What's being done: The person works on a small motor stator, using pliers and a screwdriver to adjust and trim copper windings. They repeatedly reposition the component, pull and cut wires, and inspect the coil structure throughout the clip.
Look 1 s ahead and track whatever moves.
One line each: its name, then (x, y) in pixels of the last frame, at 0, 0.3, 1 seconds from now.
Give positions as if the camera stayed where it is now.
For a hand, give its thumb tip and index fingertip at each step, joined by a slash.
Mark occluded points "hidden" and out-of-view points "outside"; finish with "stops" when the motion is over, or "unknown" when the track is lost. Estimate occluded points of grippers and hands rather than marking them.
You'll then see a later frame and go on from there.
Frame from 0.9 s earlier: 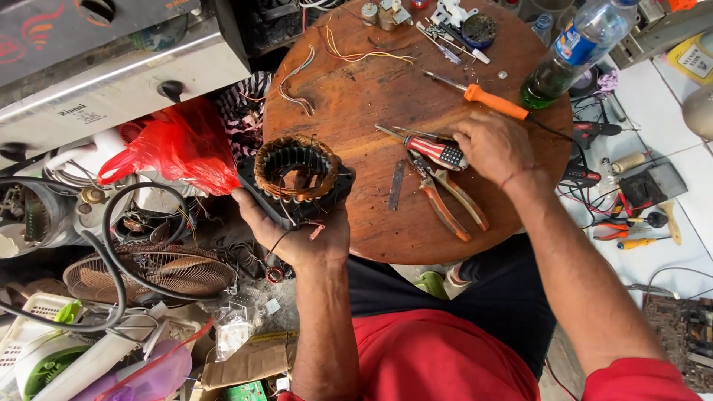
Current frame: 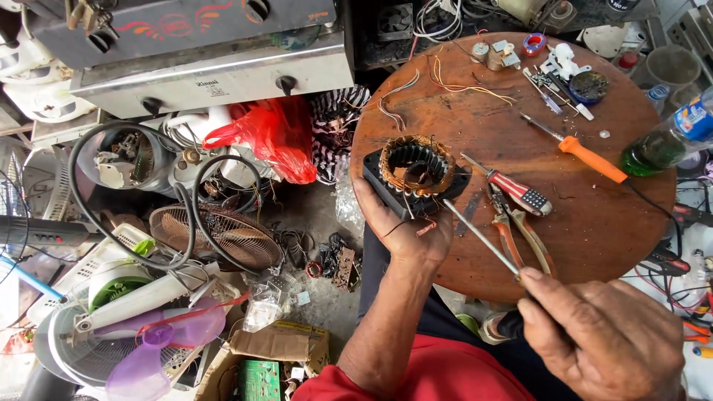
long metal-shaft screwdriver: (504, 260) (478, 262) (470, 268)
left hand: (359, 180)/(396, 145) (355, 189)/(388, 144) (358, 200)/(381, 155)
right hand: (526, 296)/(529, 268) (496, 295)/(493, 268) (483, 305)/(479, 279)

